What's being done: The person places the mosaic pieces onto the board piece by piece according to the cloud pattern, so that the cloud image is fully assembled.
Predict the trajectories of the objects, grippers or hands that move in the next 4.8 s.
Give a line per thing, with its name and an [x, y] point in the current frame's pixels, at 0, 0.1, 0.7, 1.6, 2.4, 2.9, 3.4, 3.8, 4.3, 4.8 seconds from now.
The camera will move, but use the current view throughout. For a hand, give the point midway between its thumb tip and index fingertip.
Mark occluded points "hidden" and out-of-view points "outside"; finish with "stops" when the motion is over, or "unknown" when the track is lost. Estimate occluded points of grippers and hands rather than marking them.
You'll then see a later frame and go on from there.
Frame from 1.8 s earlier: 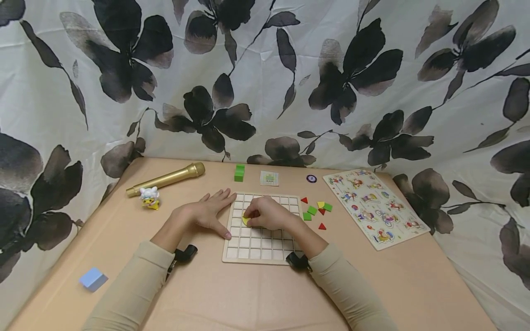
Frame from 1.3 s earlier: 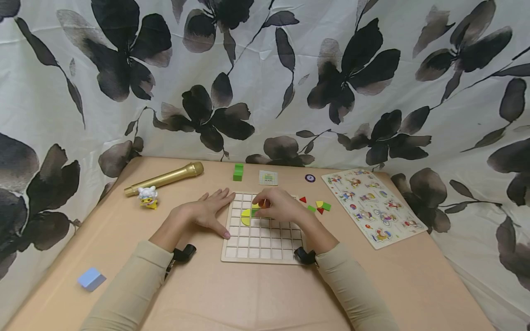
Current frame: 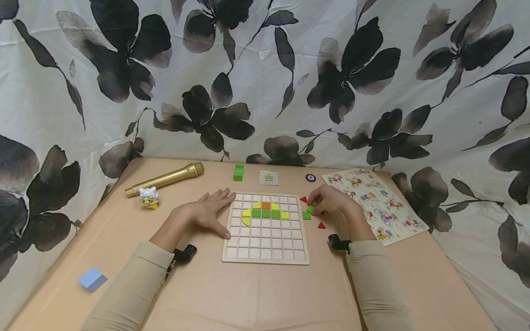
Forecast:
green square tile: [311, 209] [310, 209] [308, 198] [263, 210] [256, 221] stops
green square tile: [306, 216] [306, 216] [306, 216] [306, 216] [306, 216] [306, 216] [306, 216] [306, 216] [306, 214] [296, 202]
right hand: [310, 211] [310, 211] [306, 196] [263, 211] [255, 225] [266, 206] [299, 197] [306, 211] [306, 215] [295, 201]

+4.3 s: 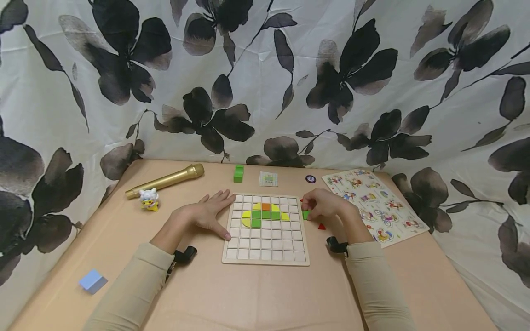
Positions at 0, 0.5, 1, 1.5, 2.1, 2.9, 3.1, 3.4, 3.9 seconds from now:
green square tile: [306, 214] [296, 202] [276, 208] [266, 222] stops
right hand: [306, 216] [295, 202] [274, 210] [265, 226] [266, 227] [299, 192] [307, 192] [321, 200] [324, 208]

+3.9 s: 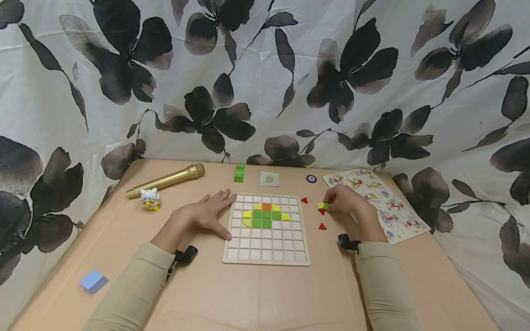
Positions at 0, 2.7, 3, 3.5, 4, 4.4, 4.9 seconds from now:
green square tile: [326, 206] [277, 224] stops
yellow quarter-circle tile: [320, 205] [320, 205] [320, 205] [320, 205] [320, 204] [319, 203] [304, 203]
right hand: [325, 208] [281, 215] [295, 198] [314, 197] [317, 206] [317, 205] [303, 204]

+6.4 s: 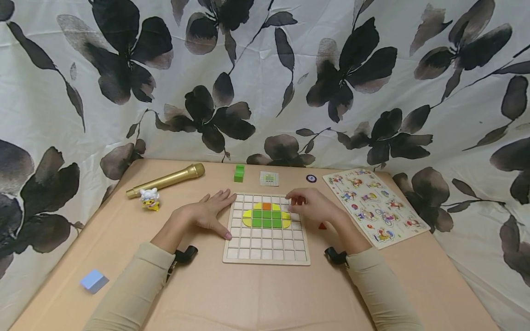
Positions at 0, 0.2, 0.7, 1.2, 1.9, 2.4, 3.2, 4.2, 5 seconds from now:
red triangle tile: hidden hidden [305, 199] [306, 198] [279, 198] [257, 226] [257, 234] stops
right hand: [286, 206] [294, 192] [303, 198] [303, 198] [277, 201] [254, 230] [256, 229] [319, 210] [317, 211]

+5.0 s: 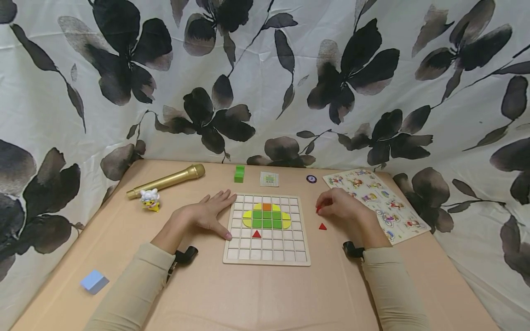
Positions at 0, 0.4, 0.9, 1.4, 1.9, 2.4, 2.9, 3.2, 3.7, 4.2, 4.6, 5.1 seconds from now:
red triangle tile: [319, 210] [308, 202] [287, 209] [270, 226] [267, 234] stops
red triangle tile: [322, 227] [322, 227] [322, 227] [322, 227] [322, 227] [322, 227] [322, 227] [322, 227] [323, 228] [321, 223] [314, 218] [287, 221]
right hand: [317, 212] [307, 205] [285, 211] [269, 229] [265, 238] [265, 238] [284, 216] [307, 207] [323, 226] [321, 226] [315, 221] [290, 223]

